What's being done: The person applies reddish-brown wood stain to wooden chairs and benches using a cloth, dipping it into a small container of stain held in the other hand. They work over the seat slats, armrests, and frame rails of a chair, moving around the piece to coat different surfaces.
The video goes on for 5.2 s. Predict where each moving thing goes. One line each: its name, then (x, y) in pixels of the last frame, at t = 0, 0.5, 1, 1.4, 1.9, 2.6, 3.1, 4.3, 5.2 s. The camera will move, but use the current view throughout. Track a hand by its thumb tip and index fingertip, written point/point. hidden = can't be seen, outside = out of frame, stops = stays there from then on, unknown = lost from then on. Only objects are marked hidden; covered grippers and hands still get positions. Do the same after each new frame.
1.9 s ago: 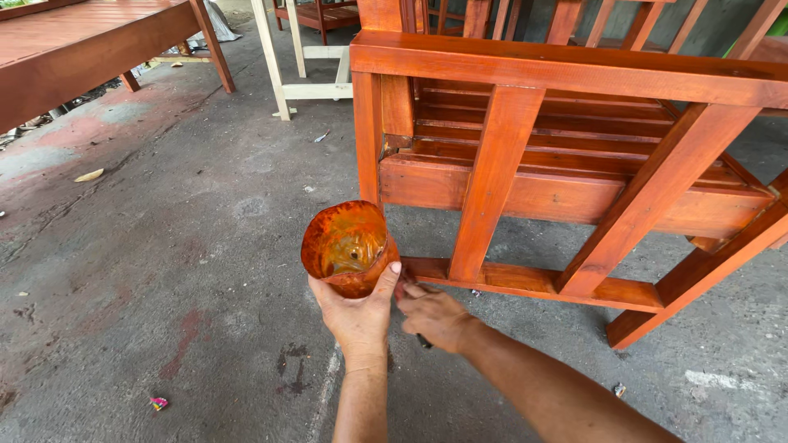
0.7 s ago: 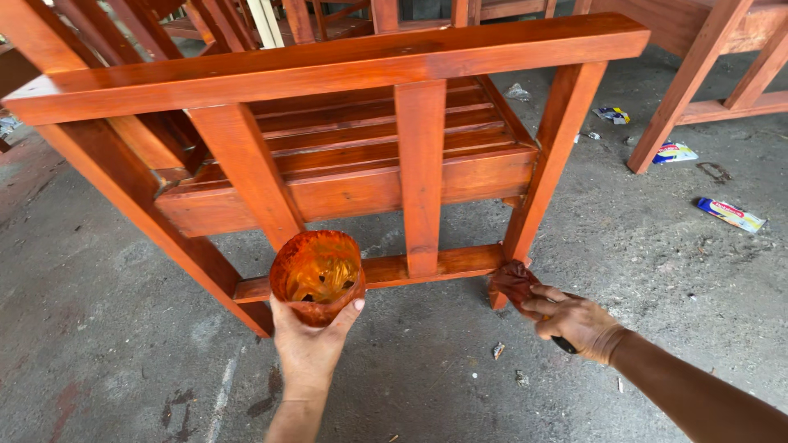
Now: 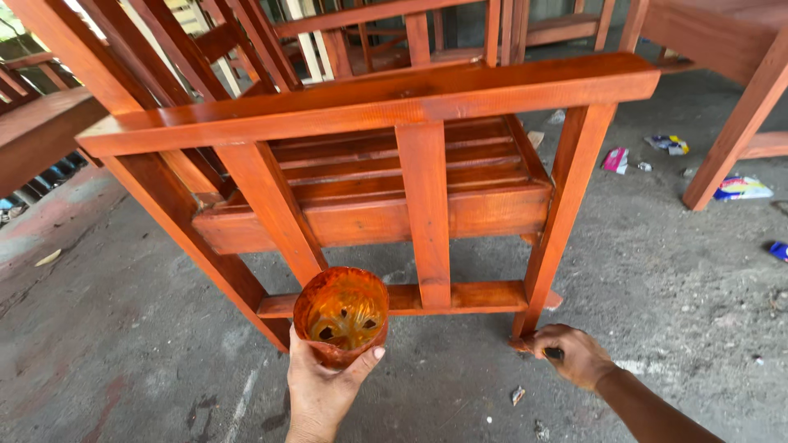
orange cut plastic stain container: (341, 315) (344, 312) (347, 301) (338, 294) (291, 294) (228, 295) (211, 302) (225, 305) (227, 298)
cloth-wrapped brush with yellow and black handle: (536, 346) (573, 265) (653, 132) (689, 161) (582, 128) (275, 182) (318, 299) (342, 261) (347, 261)
left hand: (380, 345)/(326, 306) (380, 345)/(326, 290) (380, 321)/(332, 273) (368, 315)/(321, 272) (321, 308)/(273, 274) (266, 303)/(211, 290) (246, 311)/(195, 299) (259, 315)/(209, 298) (259, 308)/(213, 294)
right hand: (535, 355)/(528, 350) (593, 286)/(577, 273) (673, 178)/(658, 152) (690, 182)/(699, 193) (568, 151)/(574, 163) (284, 240)/(272, 229) (322, 344)/(314, 340) (339, 280)/(347, 277) (343, 263)/(343, 251)

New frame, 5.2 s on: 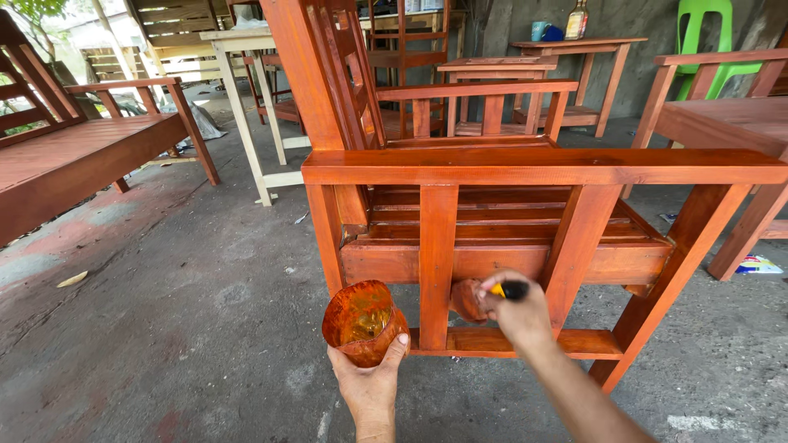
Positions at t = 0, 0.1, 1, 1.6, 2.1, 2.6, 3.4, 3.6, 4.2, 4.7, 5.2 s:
orange cut plastic stain container: (364, 322) (369, 323) (324, 331) (330, 328) (317, 332) (312, 333) (332, 329) (335, 328) (301, 329) (312, 324) (284, 333)
cloth-wrapped brush with yellow and black handle: (481, 295) (486, 273) (408, 284) (415, 294) (376, 290) (372, 274) (366, 278) (402, 270) (362, 273) (388, 251) (387, 263)
left hand: (403, 334)/(344, 319) (406, 334)/(350, 318) (363, 338)/(305, 330) (367, 337)/(310, 330) (355, 340)/(298, 333) (350, 339)/(291, 334) (370, 333)/(313, 327) (372, 334)/(314, 329) (343, 329)/(278, 333) (355, 327)/(291, 328) (331, 330)/(255, 345)
right hand: (475, 298)/(478, 286) (481, 274)/(486, 265) (403, 299)/(408, 298) (416, 312)/(416, 310) (368, 297)/(372, 295) (369, 281)/(366, 277) (380, 337)/(376, 330) (413, 328)/(411, 331) (365, 317)/(366, 321) (387, 296)/(386, 286) (369, 307)/(365, 302)

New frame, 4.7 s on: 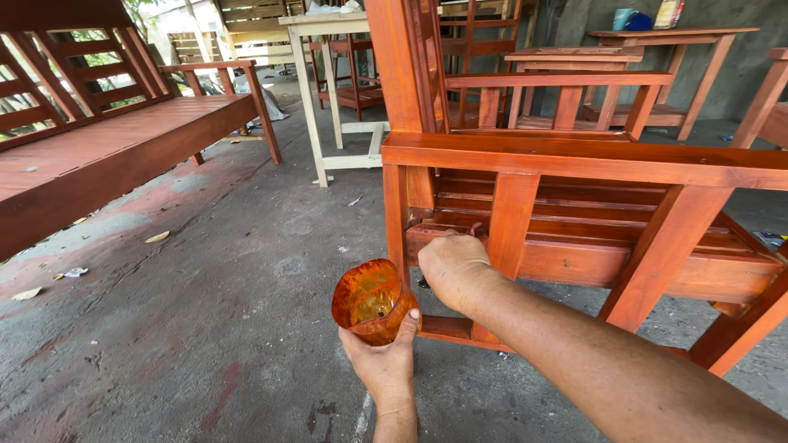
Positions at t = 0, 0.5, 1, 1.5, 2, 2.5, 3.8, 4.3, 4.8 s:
orange cut plastic stain container: (374, 302) (347, 307) (350, 306) (372, 303) (383, 303) (407, 301) (451, 310) (441, 294) (496, 178)
cloth-wrapped brush with yellow and black handle: (453, 239) (450, 251) (431, 255) (543, 221) (530, 347) (605, 290) (700, 245) (465, 142) (730, 184)
left hand: (416, 309)/(353, 302) (391, 310)/(320, 314) (391, 306)/(327, 310) (413, 310)/(350, 307) (426, 312)/(360, 306) (445, 310)/(384, 302) (488, 322)/(435, 293) (479, 300)/(417, 275) (555, 191)/(451, 164)
right hand: (449, 283)/(447, 273) (428, 292)/(425, 287) (447, 307)/(441, 311) (556, 270)/(547, 261) (530, 371)/(533, 378) (622, 339)/(611, 341) (709, 279)/(716, 273) (463, 147)/(470, 141) (755, 191)/(762, 176)

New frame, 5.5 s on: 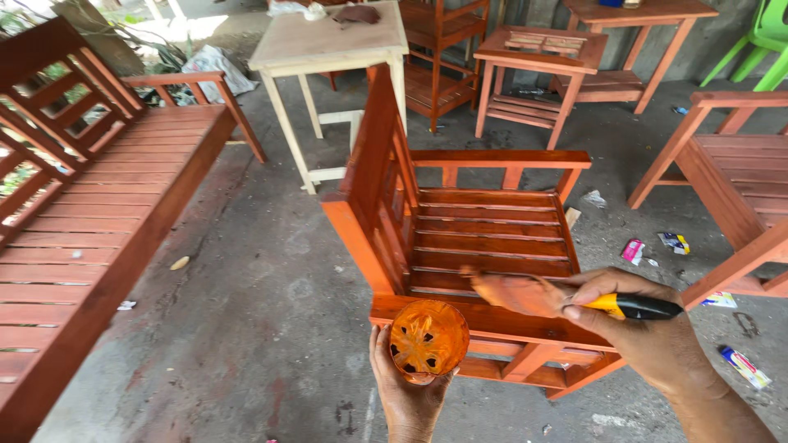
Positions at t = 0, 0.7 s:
orange cut plastic stain container: (427, 341) (330, 268)
cloth-wrapped brush with yellow and black handle: (560, 298) (321, 252)
left hand: (457, 366)/(385, 327) (358, 288)/(287, 244)
right hand: (575, 315)/(580, 308) (338, 253)/(327, 257)

